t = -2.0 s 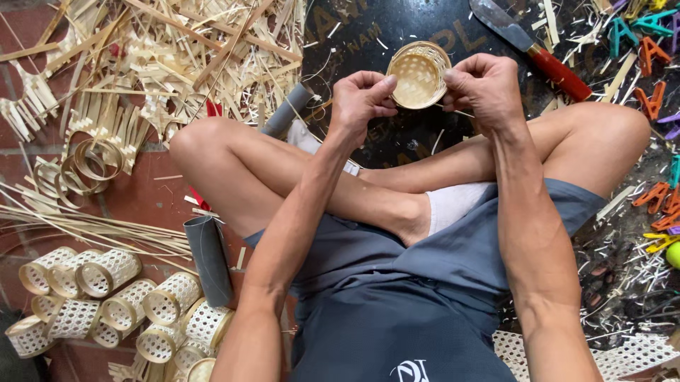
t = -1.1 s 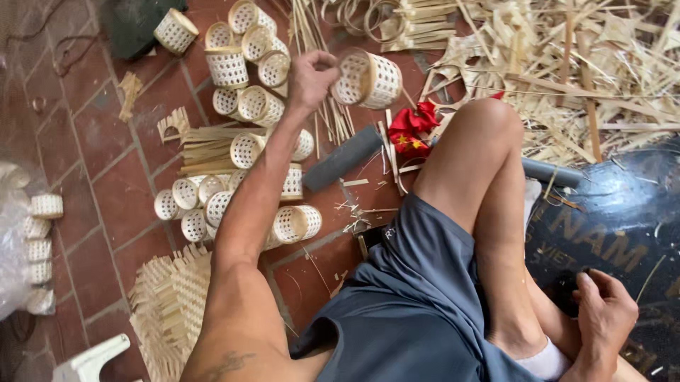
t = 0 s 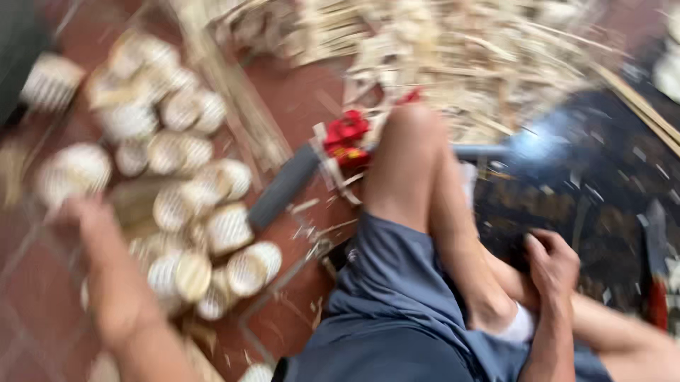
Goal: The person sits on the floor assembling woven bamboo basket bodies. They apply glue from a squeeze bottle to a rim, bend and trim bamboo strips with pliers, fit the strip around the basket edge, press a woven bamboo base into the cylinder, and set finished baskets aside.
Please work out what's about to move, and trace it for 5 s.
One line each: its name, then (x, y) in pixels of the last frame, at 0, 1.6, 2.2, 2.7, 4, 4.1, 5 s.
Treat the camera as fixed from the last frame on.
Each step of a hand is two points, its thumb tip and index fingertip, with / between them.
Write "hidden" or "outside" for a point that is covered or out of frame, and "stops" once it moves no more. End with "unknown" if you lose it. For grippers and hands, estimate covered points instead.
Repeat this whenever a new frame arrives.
woven bamboo basket with base: (72, 175) hidden (187, 223) stops
open woven bamboo cylinder: hidden outside (568, 261) (567, 262) (563, 255) (566, 257) (571, 261)
left hand: (66, 186)/(43, 185) (544, 199)/(543, 189) (560, 239)/(553, 236) (563, 239)/(558, 234) (574, 227)/(568, 227) (576, 227)/(569, 226) (577, 240)/(567, 236)
right hand: (530, 236)/(533, 232) outside (607, 277)/(592, 275) (603, 275)/(597, 275) (594, 262)/(606, 256) (591, 252)/(607, 256) (610, 259)/(601, 253)

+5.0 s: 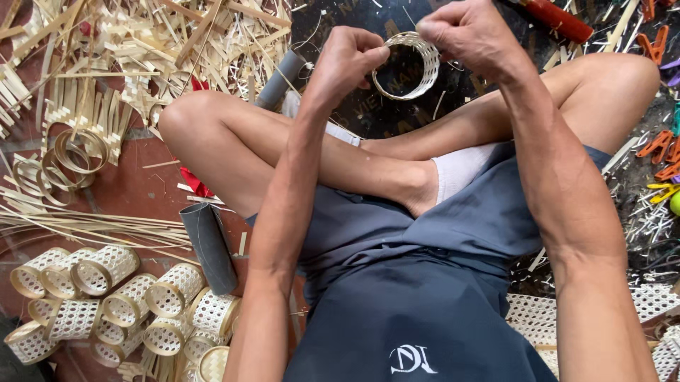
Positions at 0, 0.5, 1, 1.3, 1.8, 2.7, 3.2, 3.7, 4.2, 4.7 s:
open woven bamboo cylinder: (406, 66) (409, 67) (418, 52) (423, 64) (429, 65) (429, 98) (420, 92) (410, 79) stops
left hand: (385, 48)/(384, 51) (382, 62)/(374, 56) (386, 99)/(378, 83) (387, 106)/(378, 91) (392, 126)/(387, 95) (381, 109)/(372, 81) (374, 78)/(379, 55) (382, 64)/(376, 71) (384, 61)/(377, 42) (386, 52)/(394, 38)
right hand: (425, 31)/(422, 32) (443, 49)/(442, 44) (446, 87)/(458, 74) (450, 94)/(467, 90) (462, 88)/(481, 84) (467, 98)/(475, 95) (462, 93)/(471, 76) (440, 69)/(444, 64) (423, 73)/(433, 45) (424, 68)/(425, 52)

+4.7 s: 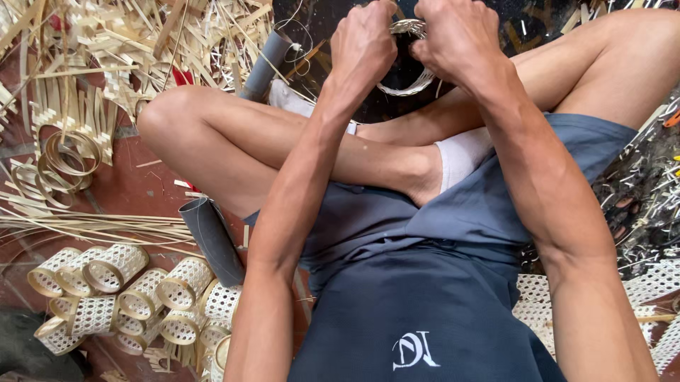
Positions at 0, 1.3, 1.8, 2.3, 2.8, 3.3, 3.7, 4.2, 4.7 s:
open woven bamboo cylinder: (407, 58) (394, 59) (398, 62) (397, 52) (391, 55) (389, 51) (391, 49) (403, 49) (405, 52)
left hand: (382, 26)/(390, 9) (373, 28)/(374, 30) (382, 23)/(382, 25) (384, 17)/(385, 23) (370, 34)/(364, 33) (368, 67)/(349, 33) (374, 70)/(358, 39) (382, 75)/(368, 42) (371, 65)/(372, 58)
right hand: (425, 41)/(426, 23) (405, 28)/(406, 21) (402, 31)/(399, 29) (402, 19)/(405, 19) (393, 17)/(391, 12) (430, 31)/(430, 24) (416, 54)/(417, 46) (428, 64)/(434, 56) (435, 49)/(435, 53)

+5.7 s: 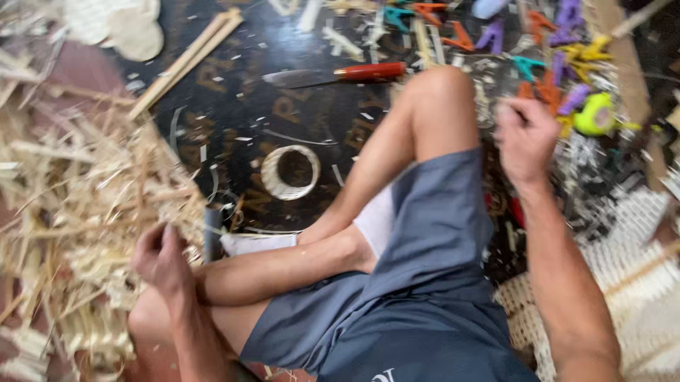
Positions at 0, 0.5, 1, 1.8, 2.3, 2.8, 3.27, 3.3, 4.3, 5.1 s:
red-handled knife: (336, 75) (334, 54) outside (249, 237) (256, 211) (261, 203) (297, 195) (305, 201) (307, 42) (323, 67)
flat bamboo rim strip: (181, 64) (188, 52) (148, 13) (167, 213) (231, 182) (234, 163) (294, 187) (301, 196) (167, 68) (297, 75)
thin split bamboo strip: hidden hidden hidden hidden hidden hidden (299, 158) (308, 165) (223, 76) (223, 76)
long narrow gray pipe: (212, 233) (212, 233) (212, 233) (212, 233) (212, 233) (212, 233) (212, 233) (212, 233) hidden (228, 213)
left hand: (173, 220)/(174, 219) (218, 3)/(219, 6) (160, 27)/(145, 9) (211, 202)/(184, 209) (237, 176)/(220, 177) (237, 157)/(229, 152) (226, 202)/(210, 197) (224, 206)/(207, 203) (179, 94)/(192, 97) (216, 220)/(211, 201)
right hand: (501, 105)/(498, 103) (339, 72)/(337, 50) (289, 6)/outside (274, 222)/(244, 197) (256, 199)/(230, 165) (243, 187)/(222, 156) (324, 205)/(294, 161) (329, 215)/(297, 164) (313, 54)/(306, 23) (305, 45)/(304, 51)

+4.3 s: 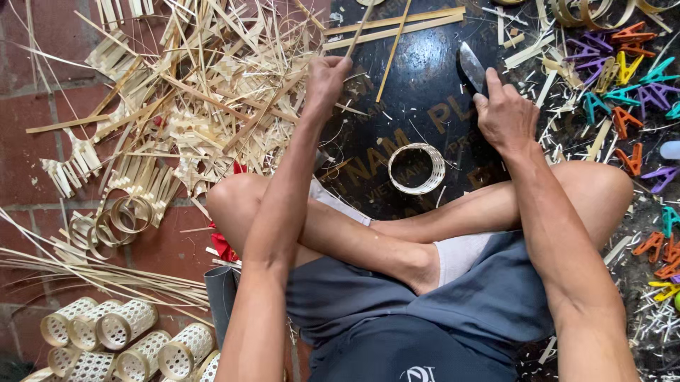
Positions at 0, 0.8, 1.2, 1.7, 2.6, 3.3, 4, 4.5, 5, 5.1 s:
red-handled knife: (483, 87) (491, 120) stops
flat bamboo rim strip: (358, 32) (491, 117) (543, 130) (455, 209) (471, 264) (359, 249) (385, 294) (319, 203) (357, 247) (359, 247)
long narrow gray pipe: hidden (304, 174) (270, 105) (353, 210) (356, 254) (378, 275) (362, 294) (298, 248) (367, 249) (369, 247)
left hand: (350, 58)/(356, 66) (295, 173)/(299, 155) (269, 91)/(234, 71) (354, 205)/(368, 185) (328, 249)/(377, 240) (378, 274)/(387, 259) (336, 285)/(388, 270) (341, 228)/(316, 191) (357, 256)/(366, 232) (357, 249)/(375, 234)
right hand: (477, 99)/(492, 70) (523, 101)/(513, 103) (546, 127)/(534, 113) (457, 213)/(455, 200) (612, 248)/(586, 246) (251, 228)/(267, 214) (439, 220)/(439, 225) (344, 269)/(340, 262) (388, 272)/(406, 218) (381, 266)/(402, 213)

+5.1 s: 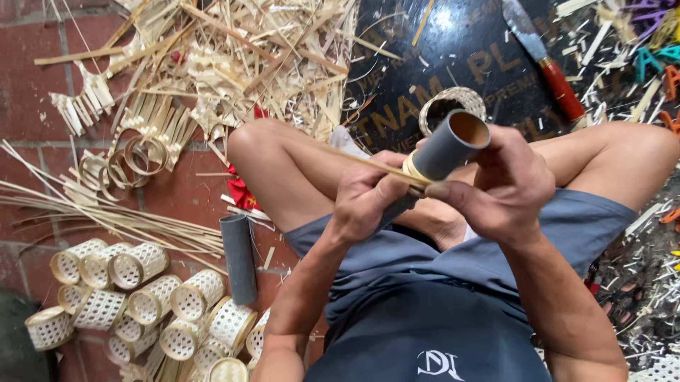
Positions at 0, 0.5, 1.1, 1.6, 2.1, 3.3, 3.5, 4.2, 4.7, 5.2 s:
flat bamboo rim strip: (406, 175) (370, 142) (241, 94) (463, 74) (345, 125) (463, 247) (453, 250) (434, 249) (429, 261) (397, 241)
long narrow gray pipe: (423, 170) (373, 159) (248, 160) (262, 59) (358, 130) stops
dark metal pliers: hidden hidden hidden hidden hidden (526, 298) (511, 301) (486, 300) (503, 288) (512, 266)
left hand: (401, 179)/(417, 169) (359, 145)/(370, 118) (203, 167)/(230, 132) (302, 37)/(290, 27) (334, 129)/(355, 132) (508, 275)/(506, 272) (498, 278)/(493, 275) (474, 282)/(467, 277) (445, 268)/(447, 254) (335, 163)/(352, 146)
right hand: (433, 191)/(463, 132) (383, 133)/(383, 99) (245, 22)/(250, 30) (448, 84)/(441, 74) (418, 225)/(421, 203) (537, 321)/(540, 305) (522, 330)/(516, 314) (496, 336)/(494, 330) (505, 326)/(497, 313) (525, 294)/(518, 276)

